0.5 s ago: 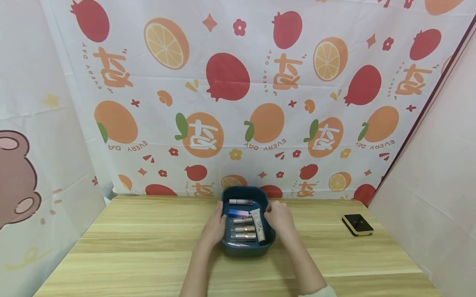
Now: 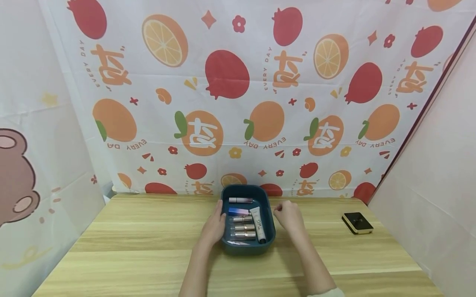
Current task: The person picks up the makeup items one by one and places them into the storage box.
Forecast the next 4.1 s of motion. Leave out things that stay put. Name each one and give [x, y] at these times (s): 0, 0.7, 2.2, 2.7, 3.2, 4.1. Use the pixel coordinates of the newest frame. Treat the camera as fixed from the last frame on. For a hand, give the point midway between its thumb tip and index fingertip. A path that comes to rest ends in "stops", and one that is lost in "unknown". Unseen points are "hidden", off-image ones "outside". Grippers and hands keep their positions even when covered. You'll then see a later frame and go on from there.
right hand: [263, 213] [275, 210] [315, 217] [326, 219] [334, 220] [345, 218]

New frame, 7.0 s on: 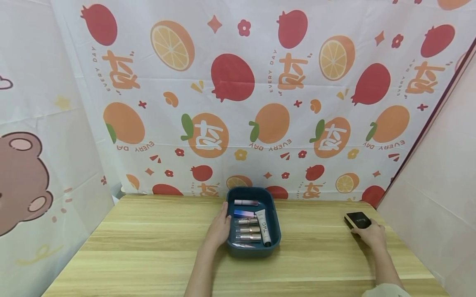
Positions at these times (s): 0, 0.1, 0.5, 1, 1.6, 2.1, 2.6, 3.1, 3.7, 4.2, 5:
black square makeup compact with gold trim: [358, 221] [358, 221] [357, 220] [355, 219] [351, 217] [348, 215] [343, 212] [340, 209] [336, 206] [331, 206] [321, 205]
right hand: [352, 226] [351, 226] [350, 224] [348, 223] [345, 222] [341, 220] [337, 217] [333, 215] [330, 211] [324, 211] [314, 209]

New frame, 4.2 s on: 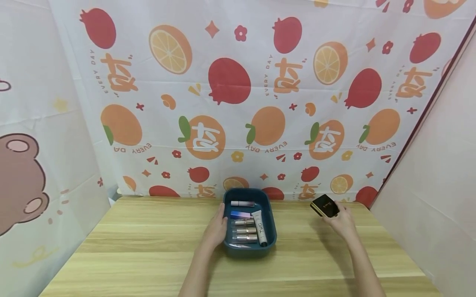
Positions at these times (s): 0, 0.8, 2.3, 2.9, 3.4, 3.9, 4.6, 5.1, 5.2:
black square makeup compact with gold trim: [326, 206] [316, 205] [293, 205] [288, 205] [284, 205] [279, 207] [270, 207] [262, 203] [261, 203]
right hand: [319, 211] [310, 209] [286, 208] [280, 208] [275, 209] [269, 210] [259, 209] [252, 206] [252, 206]

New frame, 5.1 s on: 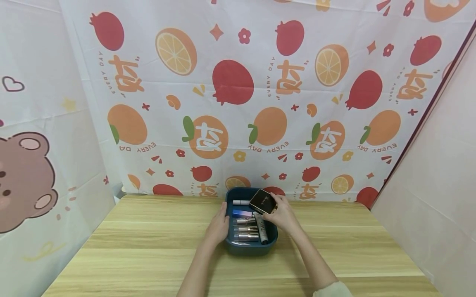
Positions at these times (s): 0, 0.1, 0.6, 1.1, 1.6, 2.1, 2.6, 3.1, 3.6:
black square makeup compact with gold trim: [263, 202] [263, 202] [258, 204] [254, 204] [250, 207] [249, 210] [248, 213] [247, 214] [249, 217]
right hand: [254, 205] [253, 205] [249, 206] [245, 206] [242, 208] [239, 213] [238, 214] [237, 216] [239, 208]

